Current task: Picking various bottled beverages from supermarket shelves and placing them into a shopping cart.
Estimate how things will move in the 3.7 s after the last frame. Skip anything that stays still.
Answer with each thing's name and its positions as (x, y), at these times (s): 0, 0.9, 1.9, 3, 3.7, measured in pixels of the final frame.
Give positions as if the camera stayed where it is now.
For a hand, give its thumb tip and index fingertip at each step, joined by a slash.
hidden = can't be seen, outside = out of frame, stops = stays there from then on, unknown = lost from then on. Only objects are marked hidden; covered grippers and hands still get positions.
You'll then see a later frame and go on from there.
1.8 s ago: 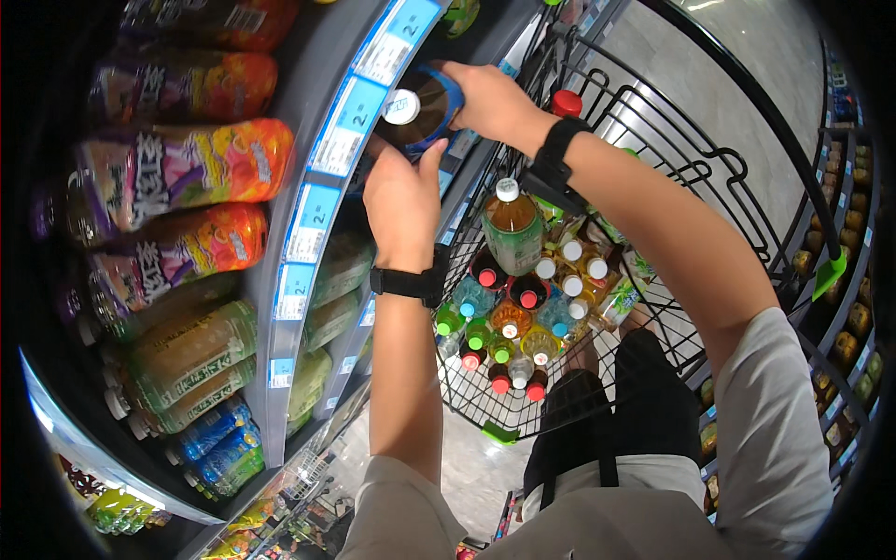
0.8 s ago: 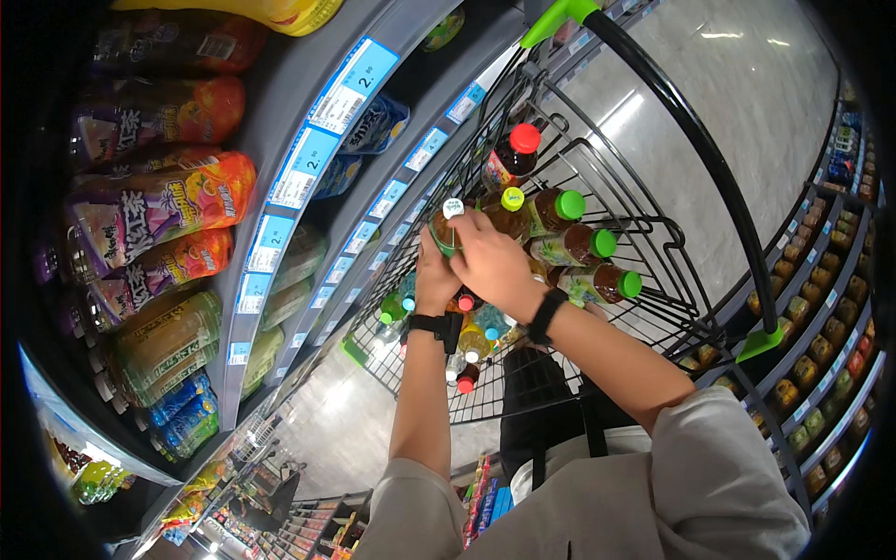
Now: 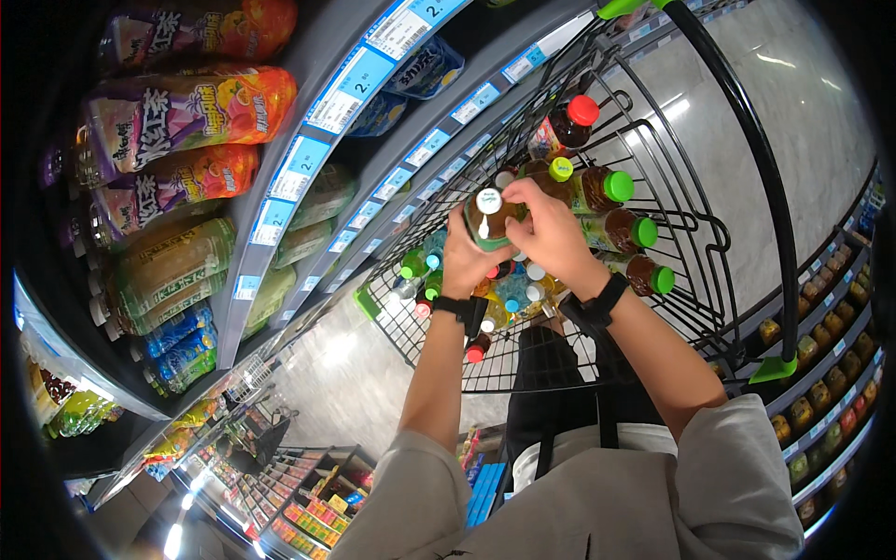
large green-label tea bottle with white cap: (491, 220) (345, 193) (341, 195) (324, 158) hidden
left hand: (518, 242)/(468, 200) (390, 199)/(322, 182) (374, 209)/(346, 191) (327, 226)/(318, 205) (354, 255)/(346, 232)
right hand: (508, 222)/(509, 192) (377, 201)/(352, 143) (380, 186)/(356, 148) (343, 169)/(341, 124) (306, 142)/(318, 124)

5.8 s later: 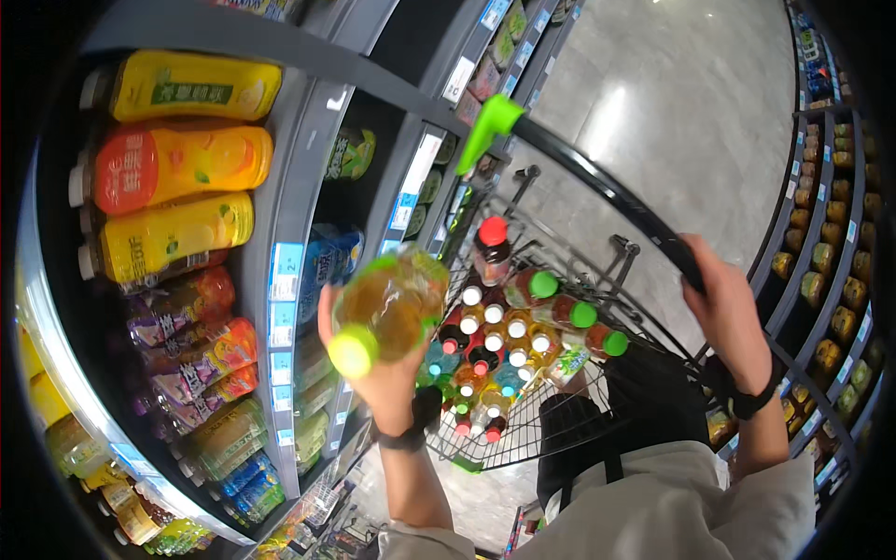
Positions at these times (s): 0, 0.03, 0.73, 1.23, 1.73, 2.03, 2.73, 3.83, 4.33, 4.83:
black wire shopping cart with green corners: (553, 322) (557, 321) (594, 288) (604, 270) (608, 266) (614, 258) (614, 258) (641, 276) (627, 262) (644, 282)
large green tea bottle with lime cap: (388, 305) (387, 295) (367, 173) (365, 168) (355, 164) (369, 157) (360, 141) (371, 124) stops
left hand: (433, 319)/(333, 284) (430, 312)/(335, 276) (407, 173)/(329, 171) (400, 168)/(325, 172) (377, 157)/(305, 170) (382, 159)/(336, 149) (371, 144)/(322, 138) (513, 310)/(502, 275) (617, 308)/(614, 287) (573, 337)/(568, 325)
right hand: (692, 281)/(685, 239) (700, 283)/(694, 240) (779, 245)/(782, 211) (799, 227)/(804, 195) (795, 184)/(794, 134) (410, 213)/(395, 171) (436, 189)/(426, 173) (713, 300)/(719, 281) (707, 294)/(715, 265) (714, 296)/(724, 263)

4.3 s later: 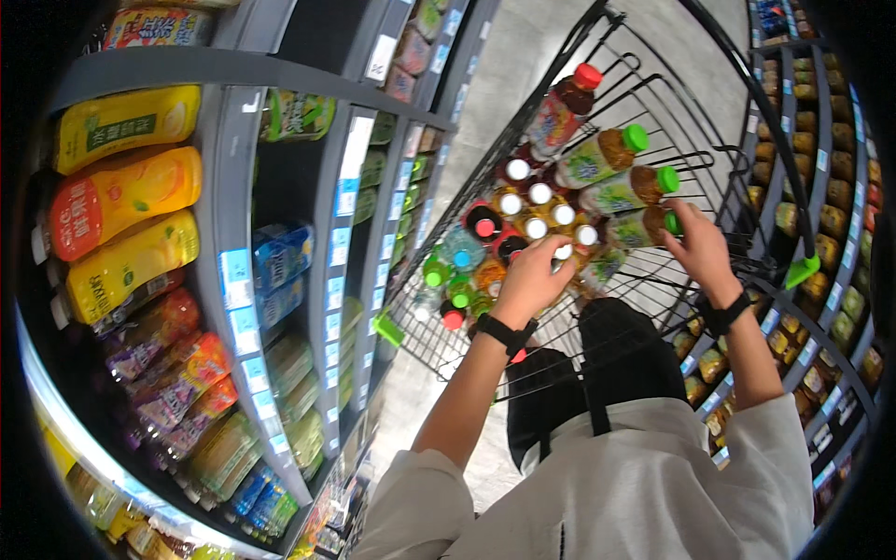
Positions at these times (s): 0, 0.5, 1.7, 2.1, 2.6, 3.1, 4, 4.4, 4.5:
black wire shopping cart with green corners: (574, 210) (593, 227) (574, 248) (584, 221) (611, 150) (620, 77) (585, 21) (602, 17) (602, 17)
green-capped tea bottle: (599, 269) (599, 269) (599, 269) (599, 269) (599, 269) (599, 269) (599, 269) (625, 82) (630, 86)
left hand: (572, 258)/(566, 238) (537, 295)/(530, 284) (529, 373)/(525, 356) (534, 357)/(532, 347) (574, 321)/(573, 309) (594, 253)/(595, 244) (610, 176)/(607, 164) (641, 118)/(620, 108) (649, 82)/(627, 83)
right hand: (666, 230)/(669, 200) (673, 232)/(678, 197) (787, 231)/(792, 220) (783, 222)/(789, 220) (800, 132)/(804, 129) (780, 42)/(783, 39) outside (635, 55)/(621, 48) (637, 67)/(624, 64)

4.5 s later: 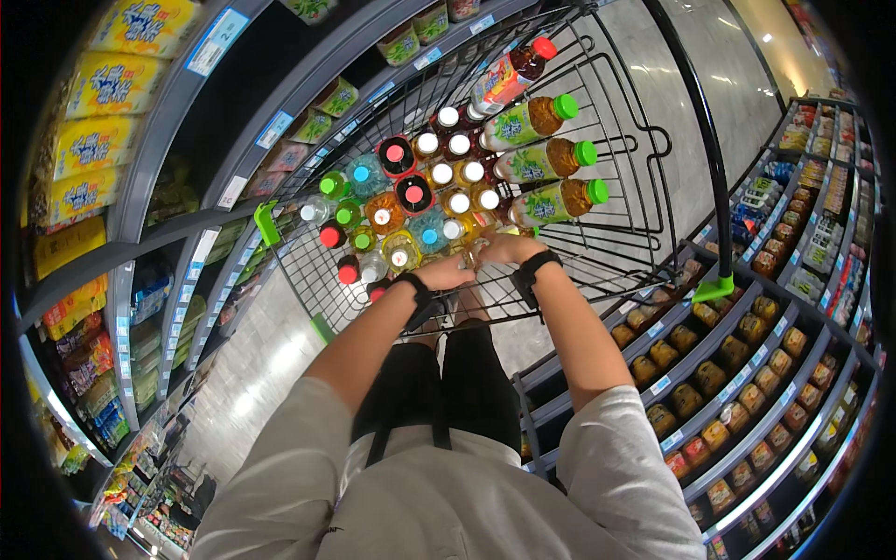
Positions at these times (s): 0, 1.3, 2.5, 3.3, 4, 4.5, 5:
green-capped tea bottle: (490, 244) (320, 185) (287, 18) stops
green-capped tea bottle: (560, 202) (560, 202) (560, 202) (363, 205) (228, 79) (250, 62) (250, 62)
left hand: (476, 271)/(469, 252) (283, 210)/(272, 162) (286, 86)/(279, 84) (383, 233)/(380, 186) (243, 77)/(245, 60) (265, 106)/(255, 90) (522, 164)/(528, 133)
right hand: (474, 254)/(481, 234) (294, 202)/(297, 164) (546, 233)/(558, 232) (397, 216)/(395, 166) (234, 108)/(251, 66) (482, 202)/(481, 192) (522, 167)/(541, 166)

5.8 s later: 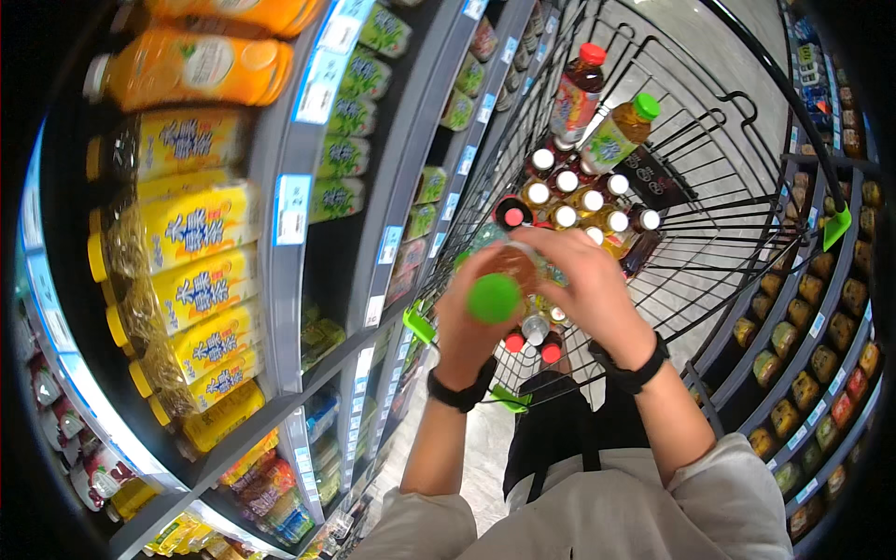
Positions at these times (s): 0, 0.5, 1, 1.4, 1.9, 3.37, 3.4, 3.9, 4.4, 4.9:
black wire shopping cart with green corners: (602, 210) (602, 210) (602, 210) (602, 210) (602, 210) (602, 210) (602, 210) (602, 210) (625, 185) (646, 116)
green-capped tea bottle: (500, 280) (322, 274) (342, 227) (343, 170) (343, 170) hidden hidden hidden hidden hidden
green-capped tea bottle: (617, 136) (617, 136) (617, 136) (617, 136) (614, 139) (351, 240) (347, 242) (298, 287) hidden hidden
left hand: (523, 293)/(494, 246) (348, 264)/(332, 255) (325, 235)/(301, 228) (431, 260)/(418, 250) (599, 153)/(600, 113) (335, 256)/(311, 256) (329, 262)/(307, 260) (481, 365)/(463, 357) (488, 361)/(490, 355) (536, 285)/(544, 285)
right hand: (538, 280)/(521, 234) (353, 281)/(345, 236) (490, 262)/(480, 246) (623, 190)/(636, 168) (606, 155)/(623, 133) (420, 322)/(410, 304) (438, 326)/(429, 309) (805, 157)/(817, 110) (805, 123)/(800, 112) unknown

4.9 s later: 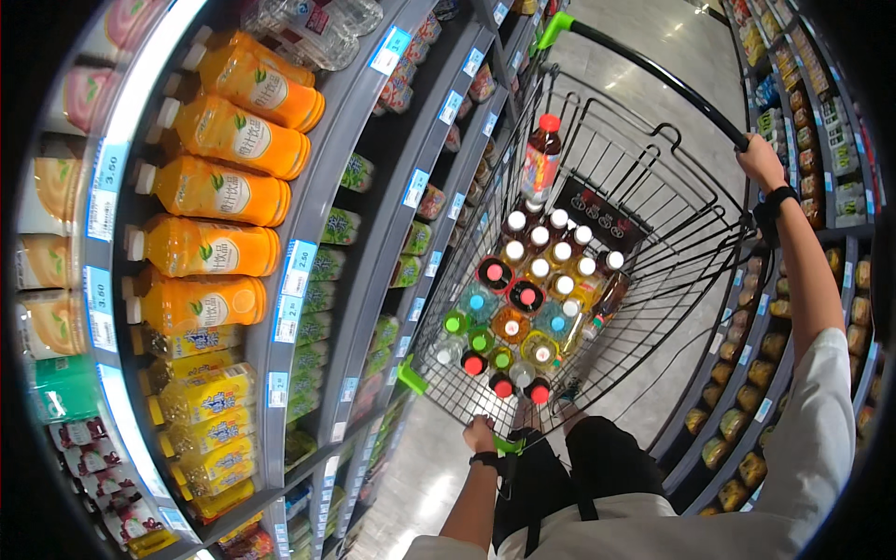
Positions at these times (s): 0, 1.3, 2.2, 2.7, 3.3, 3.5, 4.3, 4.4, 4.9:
black wire shopping cart with green corners: (567, 273) (616, 163) (613, 157) (599, 133) stops
red-capped iced tea bottle with colorful label: (540, 161) (540, 161) (591, 61) (585, 90) (366, 243) (370, 230) hidden hidden hidden
small dark soda bottle with red cap: (501, 385) (501, 385) (501, 385) (501, 385) (501, 385) (501, 385) (501, 385) (549, 242) (539, 240)
left hand: (477, 413)/(485, 413) (528, 321)/(538, 327) (509, 267)/(506, 280) (513, 165)/(511, 152) (400, 192)/(385, 179) (398, 182)/(383, 183) (406, 165)/(389, 165) (448, 196)/(434, 185) (537, 263)/(530, 224)
right hand: (740, 148)/(741, 141) (747, 80)/(746, 53) (574, 72)/(591, 77) (575, 86)/(576, 76) (462, 170)/(453, 152) (549, 188)/(541, 180) (581, 247)/(574, 233) (564, 252)/(562, 239) (545, 243)/(530, 223)

